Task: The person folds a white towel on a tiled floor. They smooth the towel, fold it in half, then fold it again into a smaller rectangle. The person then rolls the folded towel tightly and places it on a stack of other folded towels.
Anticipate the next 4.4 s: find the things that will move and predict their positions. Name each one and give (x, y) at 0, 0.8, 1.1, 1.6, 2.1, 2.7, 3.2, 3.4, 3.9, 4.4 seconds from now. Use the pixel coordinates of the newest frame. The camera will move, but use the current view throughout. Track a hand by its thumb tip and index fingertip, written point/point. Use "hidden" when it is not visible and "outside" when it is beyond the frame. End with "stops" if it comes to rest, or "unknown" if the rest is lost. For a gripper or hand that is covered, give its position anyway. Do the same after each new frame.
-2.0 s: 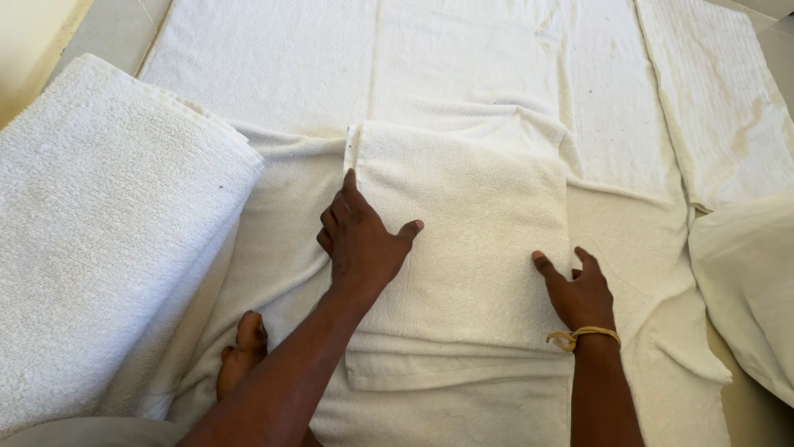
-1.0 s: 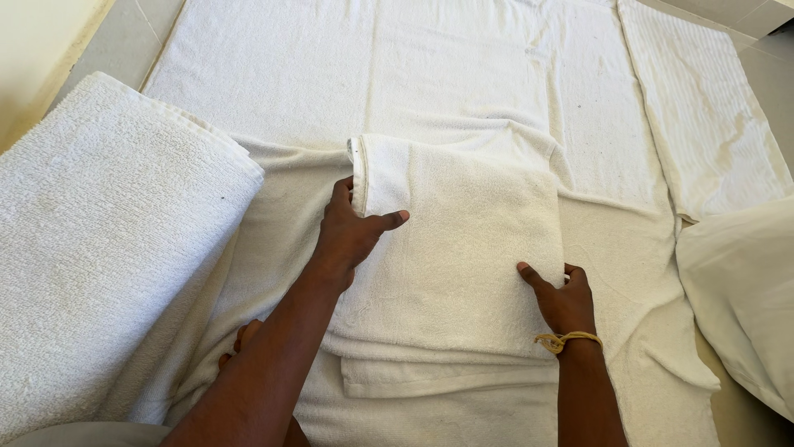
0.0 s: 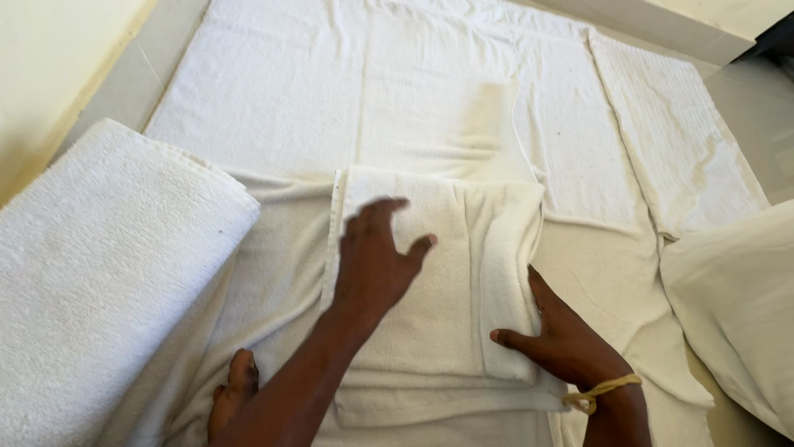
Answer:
white folded towel: (434, 276) (441, 273) (440, 273) (440, 268) (448, 282) (457, 297) (454, 291) (455, 296) (520, 265) (484, 255)
left hand: (434, 245)/(399, 202) (422, 329)/(411, 256) (424, 334)/(418, 254) (480, 401)/(491, 305) (442, 396)/(439, 355) (422, 271)/(398, 223) (385, 233)/(355, 184) (382, 229)/(354, 186) (438, 194)/(437, 133) (336, 304)/(394, 287)
right hand: (489, 329)/(527, 263) (552, 295)/(550, 298) (552, 281)/(552, 277) (525, 333)/(555, 306) (554, 345)/(577, 315) (533, 246)/(545, 213) (509, 237)/(513, 200) (532, 248)/(532, 212) (658, 243)/(656, 193) (612, 334)/(614, 297)

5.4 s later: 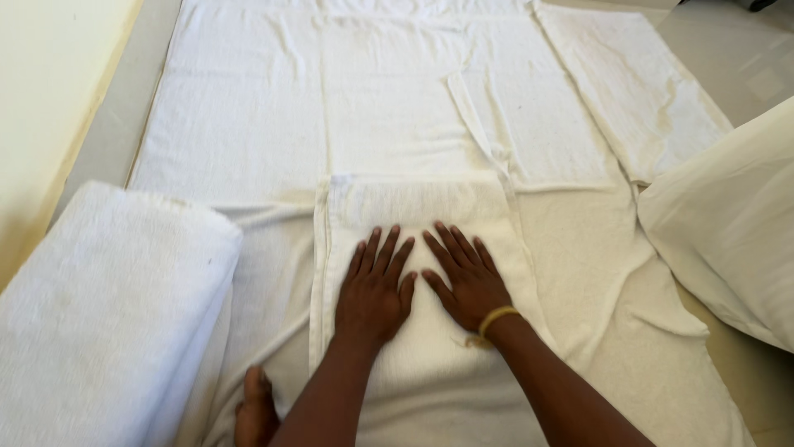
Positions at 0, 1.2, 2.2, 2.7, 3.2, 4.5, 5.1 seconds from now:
white folded towel: (422, 276) (422, 276) (421, 276) (428, 282) (432, 283) (450, 229) (465, 268)
left hand: (411, 271)/(404, 234) (407, 320)/(383, 266) (356, 279)/(319, 276) (356, 268)/(341, 271) (339, 254)/(334, 261) (330, 235)/(336, 214) (326, 231)/(335, 189)
right hand: (423, 274)/(426, 234) (446, 309)/(450, 262) (481, 277)/(519, 274) (500, 256)/(510, 276) (523, 253)/(524, 265) (561, 246)/(556, 218) (596, 249)/(606, 202)

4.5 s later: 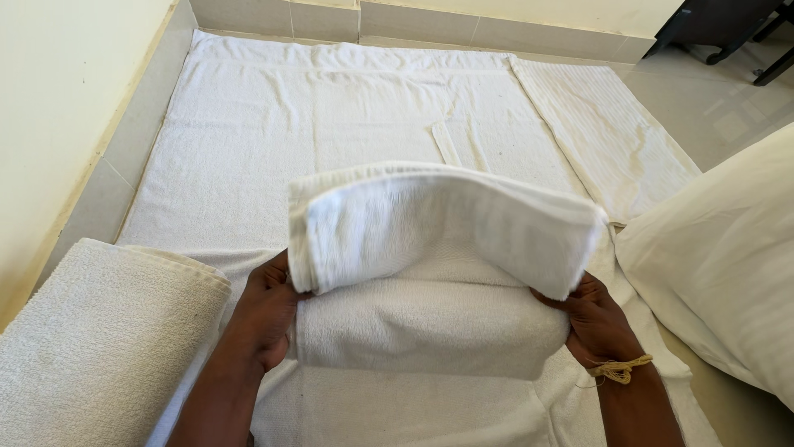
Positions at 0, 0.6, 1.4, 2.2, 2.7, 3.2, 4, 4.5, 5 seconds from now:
white folded towel: (434, 273) (444, 316) (465, 298) (450, 303) (445, 289) (429, 282) (403, 275) (407, 315) (407, 311)
left hand: (319, 280)/(327, 258) (313, 281)/(322, 241) (320, 280)/(323, 267) (282, 260)/(340, 241) (241, 239)/(335, 254) (345, 272)/(308, 257) (319, 270)/(273, 225) (334, 335)/(322, 272) (318, 299)/(314, 293)
right hand: (543, 286)/(538, 258) (574, 291)/(581, 244) (613, 284)/(619, 238) (606, 256)/(583, 223) (600, 254)/(563, 231) (541, 282)/(546, 255) (525, 279)/(518, 268) (476, 316)/(505, 278) (496, 311)/(495, 302)

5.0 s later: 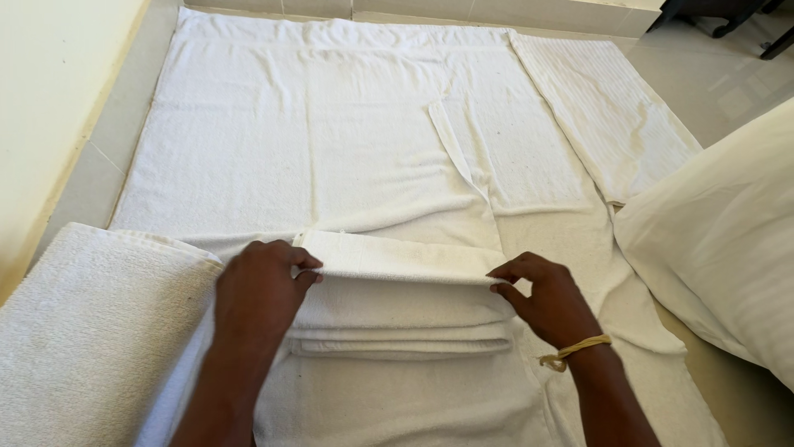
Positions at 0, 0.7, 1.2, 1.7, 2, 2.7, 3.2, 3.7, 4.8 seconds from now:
white folded towel: (404, 293) (395, 299) (395, 299) (395, 299) (395, 299) (405, 301) (406, 296) (404, 257) (344, 270)
left hand: (313, 282)/(309, 277) (381, 254)/(364, 224) (401, 290)/(368, 244) (394, 339)/(339, 261) (414, 340)/(382, 260) (334, 276)/(295, 281) (330, 277)/(310, 281) (309, 288)/(290, 227) (301, 243)/(329, 222)
right hand: (495, 291)/(495, 282) (440, 276)/(452, 243) (431, 292)/(438, 254) (449, 307)/(471, 252) (434, 296)/(451, 253) (480, 292)/(509, 291) (496, 286)/(504, 291) (497, 319)/(506, 258) (514, 261)/(500, 233)

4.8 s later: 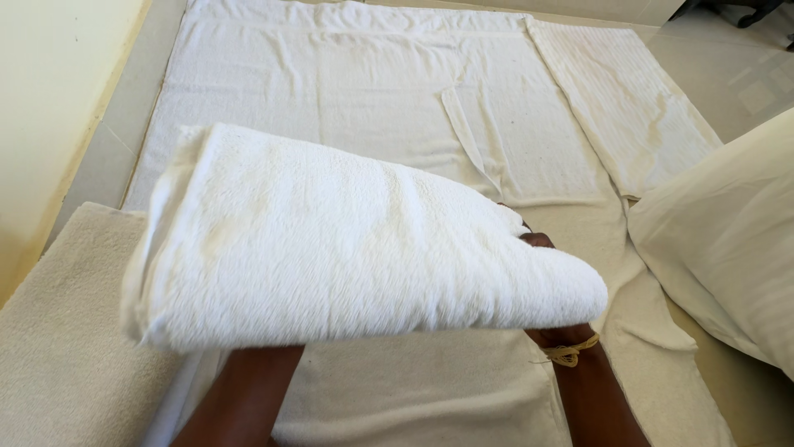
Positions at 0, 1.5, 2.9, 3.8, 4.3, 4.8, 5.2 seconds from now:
white folded towel: (354, 248) (417, 249) (396, 282) (396, 282) (395, 279) (399, 280) (401, 283)
left hand: (312, 220)/(339, 201) (277, 161)/(323, 191) (418, 294)/(407, 248) (378, 289)/(332, 236) (332, 251)/(289, 277) (337, 254)/(302, 261) (328, 254)/(291, 266)
right hand: (524, 246)/(511, 219) (545, 246)/(528, 231) (418, 285)/(406, 243) (475, 268)/(482, 241) (473, 270)/(509, 273) (475, 267)/(502, 283) (478, 273)/(500, 282)

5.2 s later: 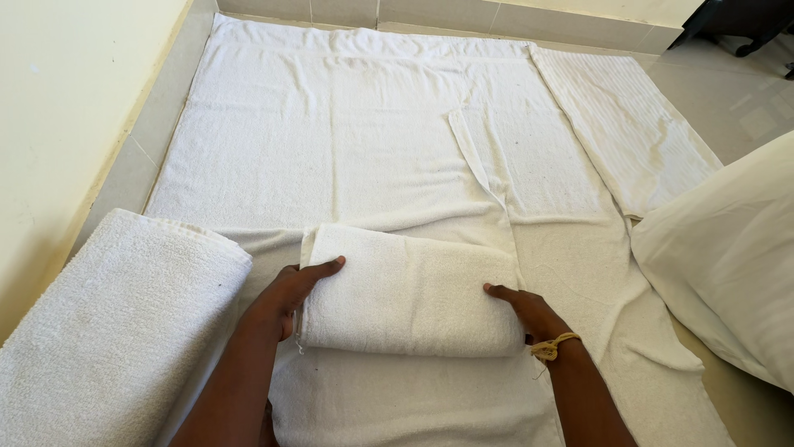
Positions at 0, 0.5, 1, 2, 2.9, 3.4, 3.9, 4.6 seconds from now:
white folded towel: (412, 294) (416, 293) (415, 310) (237, 323) outside outside outside outside
left hand: (343, 264)/(306, 276) (356, 276)/(308, 211) (350, 311)/(295, 254) (125, 434)/outside outside outside outside outside
right hand: (487, 287)/(507, 298) (497, 290)/(507, 299) (492, 295)/(505, 292) (405, 191)/(436, 163) (118, 232)/(154, 198) (65, 259)/(122, 211) outside outside

